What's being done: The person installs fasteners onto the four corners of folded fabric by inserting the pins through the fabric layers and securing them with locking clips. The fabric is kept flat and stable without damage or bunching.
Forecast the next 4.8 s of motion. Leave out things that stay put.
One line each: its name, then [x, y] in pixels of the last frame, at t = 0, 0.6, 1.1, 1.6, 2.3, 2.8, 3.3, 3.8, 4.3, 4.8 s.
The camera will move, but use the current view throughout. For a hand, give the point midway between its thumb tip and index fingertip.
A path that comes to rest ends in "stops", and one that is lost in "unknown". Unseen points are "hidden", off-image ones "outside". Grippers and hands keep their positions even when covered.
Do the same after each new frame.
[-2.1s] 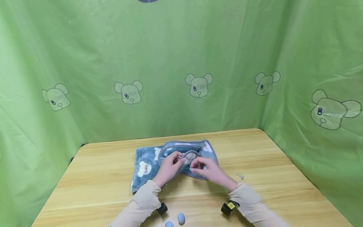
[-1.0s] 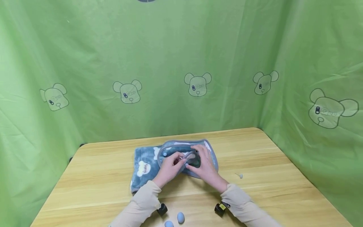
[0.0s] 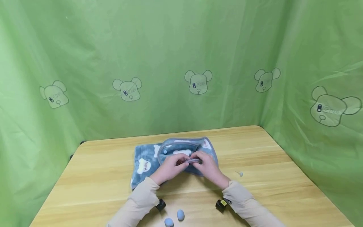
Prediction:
light blue oval locking clip: [181, 215] [181, 215] [181, 216] [181, 217] [185, 179] [185, 155] [187, 152] stops
left hand: [198, 161] [191, 181] [193, 218] [193, 219] [198, 179] [195, 153] [196, 149] [197, 151] [197, 152] [199, 155]

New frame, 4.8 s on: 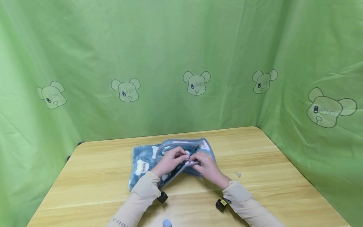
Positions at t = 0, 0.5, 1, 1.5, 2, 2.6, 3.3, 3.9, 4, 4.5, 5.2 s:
small blue-headed fastener pin: [239, 175] [239, 175] [239, 175] [239, 175] [239, 175] [239, 175] [239, 175] [239, 176] [239, 177] [236, 175] [205, 161]
left hand: [197, 156] [196, 157] [195, 163] [193, 158] [175, 151] [172, 152] [201, 164] [207, 175] [207, 175] [206, 169] [200, 155]
right hand: [199, 162] [199, 162] [199, 161] [200, 155] [218, 149] [234, 149] [246, 169] [248, 176] [248, 177] [244, 175] [213, 161]

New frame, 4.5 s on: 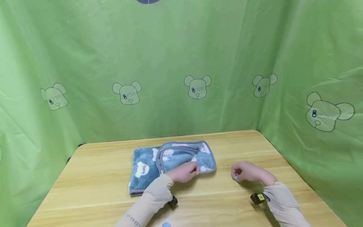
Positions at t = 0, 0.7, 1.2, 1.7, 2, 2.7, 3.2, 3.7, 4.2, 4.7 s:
small blue-headed fastener pin: [236, 178] [205, 163] [201, 161] [200, 160] [201, 159] hidden hidden hidden hidden hidden
left hand: [206, 172] [200, 158] [200, 156] [202, 158] [202, 160] [203, 165] [191, 180] [180, 219] [179, 224] [178, 224]
right hand: [244, 178] [213, 164] [208, 161] [208, 159] [209, 154] [207, 158] stops

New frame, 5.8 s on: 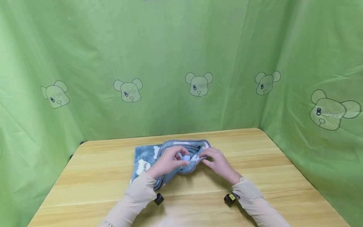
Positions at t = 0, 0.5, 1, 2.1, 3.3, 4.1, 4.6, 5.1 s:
light blue oval locking clip: [186, 158] [192, 149] [194, 151] [196, 153] hidden hidden hidden hidden
left hand: [198, 159] [202, 148] [204, 149] [206, 152] [189, 142] [145, 142] [150, 147] [149, 148]
right hand: [208, 157] [208, 158] [208, 159] [208, 159] [210, 159] [216, 169] [219, 175] [214, 162]

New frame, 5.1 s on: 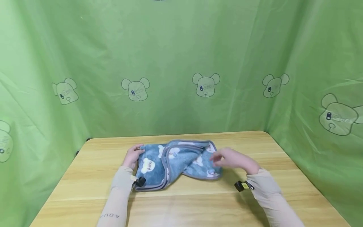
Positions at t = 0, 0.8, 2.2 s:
right hand: [220, 163] [183, 143] [207, 151]

